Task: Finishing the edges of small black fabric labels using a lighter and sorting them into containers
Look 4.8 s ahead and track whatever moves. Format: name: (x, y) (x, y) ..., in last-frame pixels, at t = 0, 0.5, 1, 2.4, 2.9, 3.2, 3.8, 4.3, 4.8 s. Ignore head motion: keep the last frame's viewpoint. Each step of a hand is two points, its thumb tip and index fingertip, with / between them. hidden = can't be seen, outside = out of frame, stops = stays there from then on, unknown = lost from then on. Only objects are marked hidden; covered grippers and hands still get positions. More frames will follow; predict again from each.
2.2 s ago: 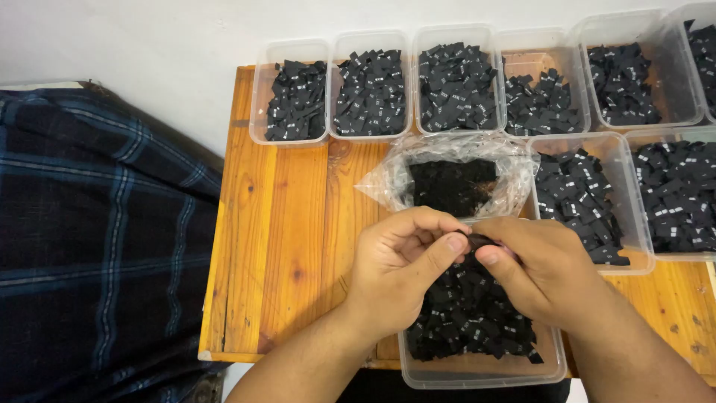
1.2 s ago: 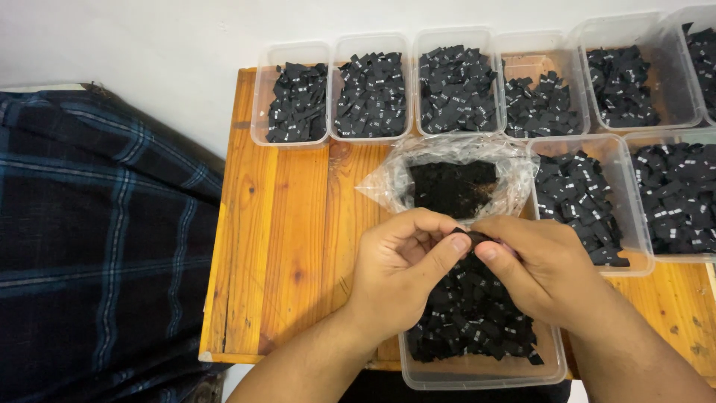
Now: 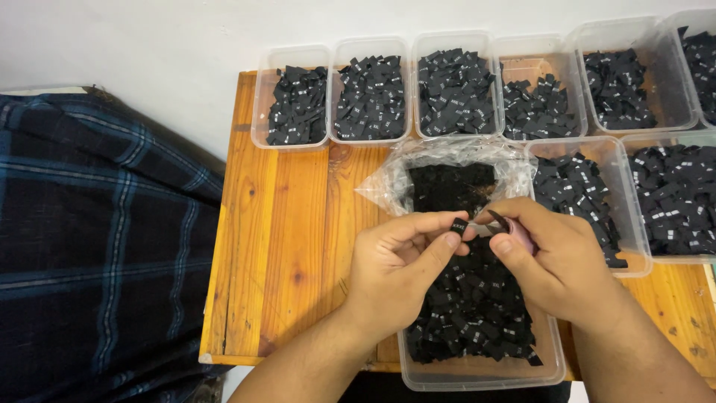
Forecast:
pink-handled thread snips: (516, 232) (526, 229) (531, 227) (550, 206) (548, 213) (551, 211) (544, 211) (531, 207) (540, 202)
small black fabric label: (459, 225) (452, 220) (443, 213) hidden hidden hidden hidden hidden hidden
left hand: (458, 239)/(465, 218) (448, 232)/(459, 208) (448, 221)/(452, 210) (445, 211)/(460, 204) (424, 270)/(432, 271) (469, 281)/(465, 286) (466, 287)/(473, 288) (469, 292)/(470, 300) (477, 242)/(484, 227)
right hand: (497, 237)/(484, 219) (493, 239)/(497, 213) (504, 232)/(523, 201) (526, 194)/(507, 187) (514, 202)/(505, 186) (516, 198)/(510, 185) (508, 199)/(505, 190) (503, 195)/(500, 189) (513, 190)/(509, 184)

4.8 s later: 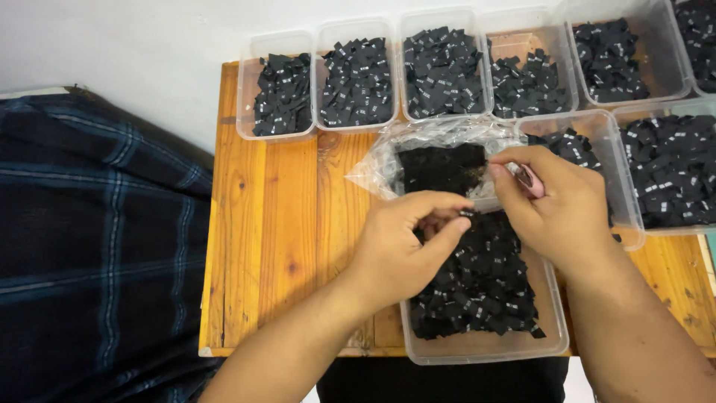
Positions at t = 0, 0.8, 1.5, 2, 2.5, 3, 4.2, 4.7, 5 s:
pink-handled thread snips: (528, 179) (527, 220) (540, 213) (536, 216) (533, 219) (533, 223) (532, 226) (535, 219) (551, 207)
small black fabric label: (467, 214) (468, 211) (468, 202) (474, 201) (474, 205) (468, 205) (472, 212) (476, 212) (482, 208)
left hand: (465, 222)/(472, 207) (464, 219)/(465, 217) (461, 214)/(458, 195) (468, 213)/(463, 198) (469, 210)/(472, 199) (459, 206)/(460, 202) (461, 213)/(464, 206) (468, 215)/(469, 208) (470, 223)/(469, 202)
right hand: (501, 168)/(497, 162) (475, 212)/(475, 205) (492, 198)/(490, 190) (488, 209)/(484, 189) (483, 208)/(482, 204) (478, 212)/(478, 195) (472, 224)/(486, 206) (482, 221)/(483, 213) (499, 203)/(500, 207)

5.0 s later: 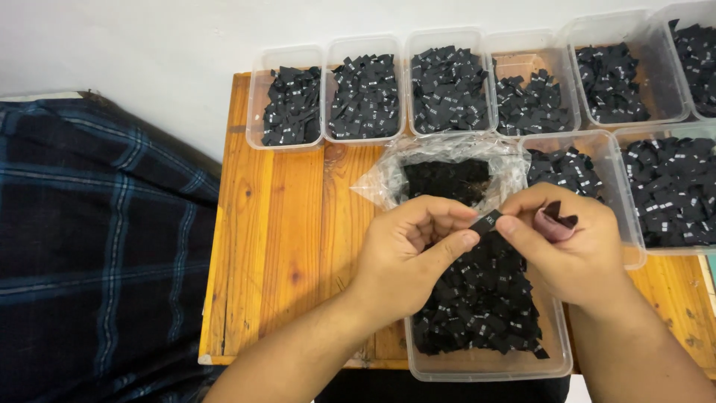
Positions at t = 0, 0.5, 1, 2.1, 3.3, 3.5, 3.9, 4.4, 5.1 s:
pink-handled thread snips: (555, 224) (565, 217) (550, 223) (505, 236) (498, 237) stops
small black fabric label: (487, 223) (493, 219) (491, 235) (461, 219) stops
left hand: (475, 238)/(475, 217) (468, 231)/(470, 210) (486, 253)/(499, 248) (457, 225)/(461, 220) stops
right hand: (503, 218)/(505, 222) (512, 216)/(510, 213) (504, 238)/(497, 239) (488, 244)/(469, 207) (480, 244)/(465, 203) (478, 241)/(464, 202) stops

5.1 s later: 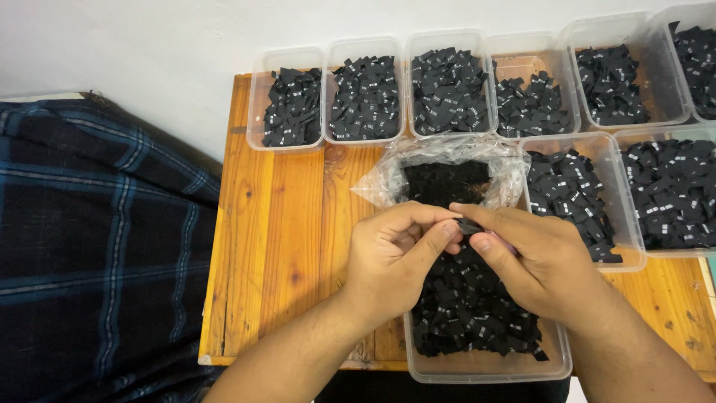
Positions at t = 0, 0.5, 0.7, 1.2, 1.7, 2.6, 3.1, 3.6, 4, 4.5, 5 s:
right hand: (476, 240)/(459, 205) (474, 240)/(460, 206) (473, 240)/(459, 204) (474, 239)/(458, 210) (476, 236)/(458, 210) (476, 237)/(460, 206) (477, 236)/(460, 208) (478, 238)/(461, 209) (480, 239)/(470, 234) stops

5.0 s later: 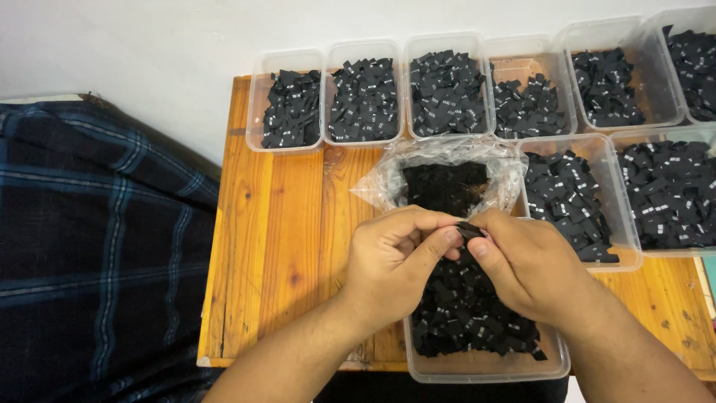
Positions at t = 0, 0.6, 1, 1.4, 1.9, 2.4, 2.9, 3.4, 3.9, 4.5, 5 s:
pink-handled thread snips: (482, 233) (478, 233) (477, 233) (477, 233) (478, 230) (474, 229) (469, 224) (468, 216) stops
small black fabric label: (460, 226) (461, 228) (460, 228) (459, 228) (461, 226) (460, 224) (455, 219) (452, 213) stops
left hand: (456, 230)/(462, 225) (456, 231)/(462, 229) (454, 232)/(460, 229) (455, 231)/(461, 229) (454, 230)/(460, 223) (455, 227)/(460, 226) (450, 220)/(456, 217) (445, 218)/(450, 214) stops
right hand: (477, 243)/(471, 238) (475, 243)/(490, 254) (473, 243)/(491, 253) (473, 242)/(493, 254) (479, 237)/(477, 244) (476, 235)/(474, 243) (471, 232)/(472, 240) (477, 225)/(474, 236) (473, 227)/(474, 240) stops

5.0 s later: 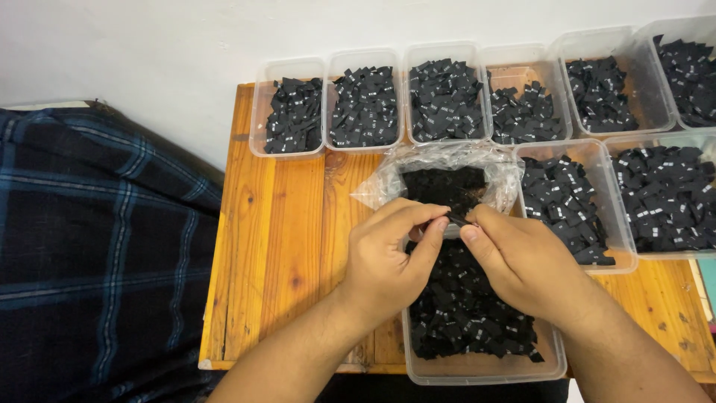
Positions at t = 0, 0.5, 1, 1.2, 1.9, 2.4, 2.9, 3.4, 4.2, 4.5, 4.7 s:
pink-handled thread snips: (463, 222) (463, 222) (463, 222) (463, 222) (462, 221) (463, 219) (470, 210) (465, 219) (463, 219) (463, 217) (467, 208)
left hand: (444, 216)/(449, 210) (444, 217)/(452, 210) (444, 215)/(452, 211) (444, 215)/(452, 210) (443, 218)/(451, 212) (443, 215)/(448, 208) (437, 207)/(440, 195) (441, 210)/(448, 201) (444, 213)/(451, 207) (442, 212)/(449, 203) (440, 210)/(446, 197)
right hand: (470, 229)/(470, 241) (470, 231)/(468, 241) (473, 228)/(469, 240) (471, 230)/(469, 242) (470, 230)/(469, 242) (472, 225)/(469, 241) (472, 216)/(464, 214) (468, 227)/(458, 226) (466, 227)/(459, 230) (466, 226)/(460, 229) (473, 217)/(463, 216)

